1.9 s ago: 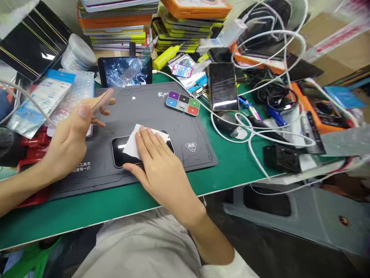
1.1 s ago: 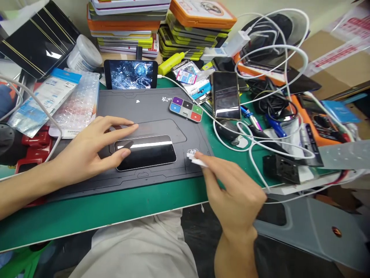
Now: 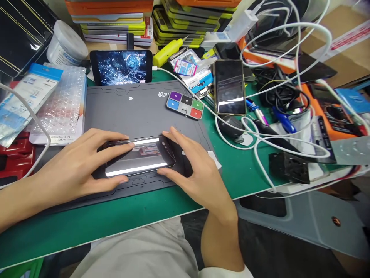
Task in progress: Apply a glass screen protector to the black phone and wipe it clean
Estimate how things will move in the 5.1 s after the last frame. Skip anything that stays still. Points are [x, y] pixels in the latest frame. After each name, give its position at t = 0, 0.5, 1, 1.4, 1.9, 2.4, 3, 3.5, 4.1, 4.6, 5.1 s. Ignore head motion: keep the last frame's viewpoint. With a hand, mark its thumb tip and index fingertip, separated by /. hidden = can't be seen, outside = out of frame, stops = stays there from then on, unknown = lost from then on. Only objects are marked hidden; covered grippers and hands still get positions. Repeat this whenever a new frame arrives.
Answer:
right hand: [158, 166]/[168, 125] [161, 163]/[166, 127] [161, 163]/[167, 127] [160, 164]/[167, 127] [160, 163]/[167, 126] [159, 164]/[166, 128] [159, 164]/[168, 129] [160, 163]/[166, 130] [159, 164]/[166, 130] [160, 164]/[165, 134] [160, 165]/[165, 135]

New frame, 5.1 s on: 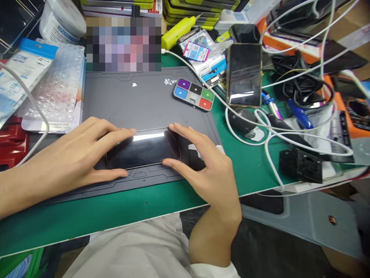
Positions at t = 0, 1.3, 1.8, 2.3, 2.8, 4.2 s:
left hand: [126, 173]/[139, 135] [124, 168]/[142, 133] [125, 167]/[135, 129] [126, 172]/[125, 135] [127, 171]/[119, 136] [127, 171]/[119, 136]
right hand: [162, 157]/[170, 125] [162, 157]/[169, 127] [162, 157]/[169, 128] [163, 157]/[168, 128] [168, 159]/[156, 133] [183, 159]/[158, 147]

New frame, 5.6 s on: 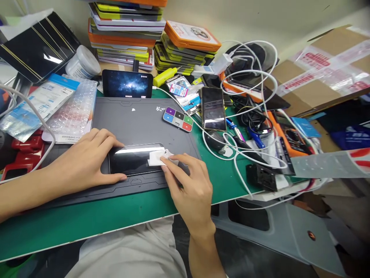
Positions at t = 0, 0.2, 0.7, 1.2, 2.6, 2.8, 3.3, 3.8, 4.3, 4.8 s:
white cleaning wipe: [160, 158] [158, 155] [158, 168] [176, 159] [141, 164] [157, 150] [145, 145] [129, 145] [124, 150] [155, 154]
left hand: [127, 175]/[121, 148] [127, 175]/[121, 149] [129, 178]/[122, 148] [128, 176]/[121, 148] [119, 147]/[120, 150] [117, 146]/[121, 150] [113, 141]/[116, 144] [114, 140]/[116, 142] [114, 140]/[117, 142] [112, 143]/[119, 144]
right hand: [166, 164]/[160, 160] [165, 165]/[159, 157] [164, 179]/[160, 170] [188, 165]/[181, 157] [141, 185]/[137, 169] [157, 165]/[151, 154] [140, 160]/[140, 148] [118, 166]/[118, 149] [103, 174]/[116, 153] [152, 176]/[151, 161]

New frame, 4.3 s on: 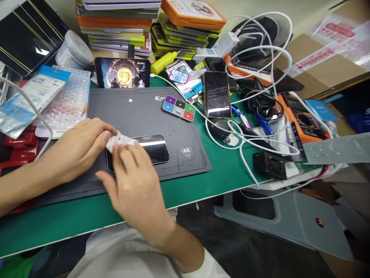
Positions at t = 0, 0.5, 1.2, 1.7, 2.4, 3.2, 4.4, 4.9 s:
white cleaning wipe: [121, 143] [154, 146] [159, 151] [113, 141] [168, 146] [182, 135] stops
left hand: [109, 133]/[114, 136] [107, 136]/[115, 137] [107, 135]/[116, 135] [102, 122]/[111, 120] [125, 168]/[126, 144] [115, 165]/[127, 147] [114, 164]/[129, 148] [111, 166]/[132, 148]
right hand: [99, 169]/[112, 147] [151, 169]/[149, 154] [161, 173]/[153, 158] [104, 168]/[108, 146] [183, 148]/[173, 147] [172, 154]/[163, 148] [168, 156]/[160, 148] [169, 155]/[160, 147]

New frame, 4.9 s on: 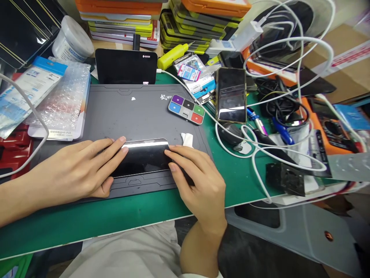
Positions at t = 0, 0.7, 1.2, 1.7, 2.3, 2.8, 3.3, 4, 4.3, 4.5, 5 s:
left hand: [108, 170]/[131, 152] [108, 170]/[128, 153] [106, 174]/[126, 156] [103, 177]/[125, 162] [104, 175]/[133, 159] [114, 179]/[138, 157] [109, 178]/[130, 156] [114, 180]/[131, 153] [122, 181]/[126, 151] [122, 176]/[127, 150] [120, 177]/[133, 148]
right hand: [172, 162]/[162, 153] [171, 163]/[162, 153] [172, 163]/[161, 153] [171, 163]/[161, 154] [163, 165]/[163, 156] [163, 163]/[165, 155] [163, 163]/[165, 154] [164, 163]/[163, 154] [164, 164]/[163, 154] [165, 164]/[163, 154] [164, 167]/[163, 155]

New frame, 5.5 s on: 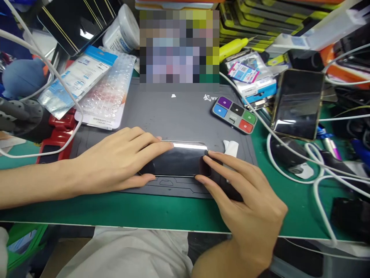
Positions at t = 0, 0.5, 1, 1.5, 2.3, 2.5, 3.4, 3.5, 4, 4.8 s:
white cleaning wipe: [231, 149] [231, 149] [229, 161] [219, 160] [146, 145] [169, 152] [154, 164] [137, 163] [193, 173] [181, 145]
left hand: [154, 172]/[171, 147] [156, 185]/[159, 141] [151, 176]/[157, 142] [155, 174]/[156, 139] [143, 139]/[154, 133] [143, 139]/[154, 133] [149, 138]/[158, 135] [147, 138]/[156, 133] [151, 144]/[158, 136] [147, 141]/[156, 135]
right hand: [199, 170]/[202, 158] [196, 170]/[202, 162] [226, 162]/[242, 159] [234, 163]/[229, 167] [134, 166]/[136, 155] [173, 164]/[162, 153] [144, 187]/[150, 166] [127, 185]/[134, 164] [208, 195]/[194, 177] [175, 166]/[182, 145]

